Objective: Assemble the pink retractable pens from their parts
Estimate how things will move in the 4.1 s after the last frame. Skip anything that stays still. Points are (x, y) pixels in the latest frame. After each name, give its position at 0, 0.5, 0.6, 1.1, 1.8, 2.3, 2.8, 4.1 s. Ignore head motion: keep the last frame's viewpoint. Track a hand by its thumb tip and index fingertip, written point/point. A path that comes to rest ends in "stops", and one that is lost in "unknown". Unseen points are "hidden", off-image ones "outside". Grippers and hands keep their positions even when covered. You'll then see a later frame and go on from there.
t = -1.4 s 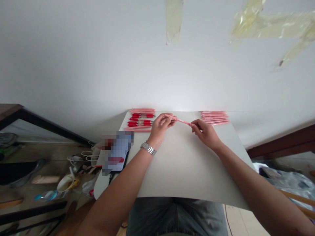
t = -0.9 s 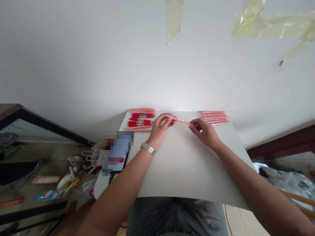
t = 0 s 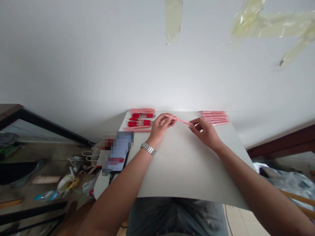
pink retractable pen: (181, 121) (182, 121) (182, 121) (181, 120) (181, 120) (182, 120) (182, 121) (188, 124)
left hand: (171, 118)/(172, 117) (172, 118)/(173, 118) (172, 118)/(174, 118) (171, 117)/(171, 118) (171, 117)/(171, 118) (172, 118)/(173, 118) (171, 117)/(172, 118) (182, 128)/(181, 128)
right hand: (190, 127)/(191, 125) (191, 125)/(191, 126) (192, 125)/(191, 127) (191, 127)/(190, 123) (191, 126)/(191, 123) (193, 124)/(191, 126) (191, 126)/(190, 123) (199, 121)/(195, 119)

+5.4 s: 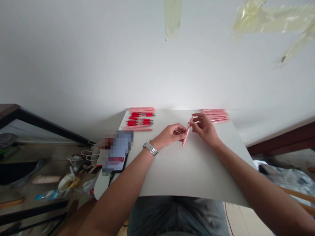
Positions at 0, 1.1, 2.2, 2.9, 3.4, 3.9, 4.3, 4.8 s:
pink retractable pen: (188, 132) (187, 131) (186, 131) (186, 130) (188, 128) (190, 126) (206, 115) (213, 115)
left hand: (189, 136)/(187, 135) (189, 135)/(187, 134) (188, 135)/(186, 134) (188, 135)/(186, 133) (188, 133)/(187, 133) (187, 131)/(186, 132) (179, 122)/(179, 124) (177, 123)/(177, 126)
right hand: (191, 123)/(193, 116) (190, 124)/(192, 117) (190, 125)/(191, 117) (191, 124)/(191, 116) (193, 122)/(191, 118) (195, 119)/(192, 122) (207, 116)/(206, 113) (209, 114)/(207, 111)

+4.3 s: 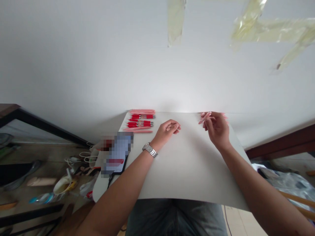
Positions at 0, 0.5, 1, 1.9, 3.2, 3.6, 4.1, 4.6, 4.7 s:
pink retractable pen: (205, 118) (212, 118) (212, 120) (211, 126) (211, 126) (219, 127) stops
left hand: (179, 125)/(179, 127) (177, 126)/(177, 128) (178, 126)/(177, 128) (178, 127)/(177, 129) (177, 127)/(177, 129) (177, 127)/(177, 130) (175, 126)/(177, 127) (155, 115)/(158, 114) (153, 115)/(155, 113)
right hand: (206, 119)/(205, 116) (209, 117)/(207, 114) (211, 116)/(208, 116) (210, 119)/(206, 118) (208, 121)/(208, 119) (197, 124)/(198, 127) (194, 125)/(194, 129) stops

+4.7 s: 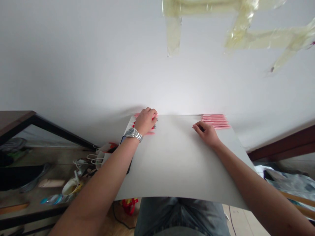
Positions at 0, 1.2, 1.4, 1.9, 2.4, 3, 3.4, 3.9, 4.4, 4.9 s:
pink retractable pen: hidden (149, 116) (149, 116) (149, 116) (148, 116) (166, 112) (179, 123) stops
left hand: (155, 117)/(157, 116) (144, 117)/(147, 118) (145, 118)/(147, 117) (146, 118)/(146, 117) (146, 118)/(145, 117) (164, 117)/(165, 115) (180, 125)/(179, 124) (181, 124)/(180, 121) (179, 124)/(178, 122) (181, 125)/(179, 125)
right hand: (194, 127)/(195, 129) (194, 126)/(195, 129) (194, 126)/(195, 129) (194, 126)/(194, 129) (194, 126)/(195, 129) (194, 126)/(194, 129) (194, 126)/(194, 129) (193, 127)/(194, 130) (192, 128)/(192, 131) (183, 127)/(183, 129)

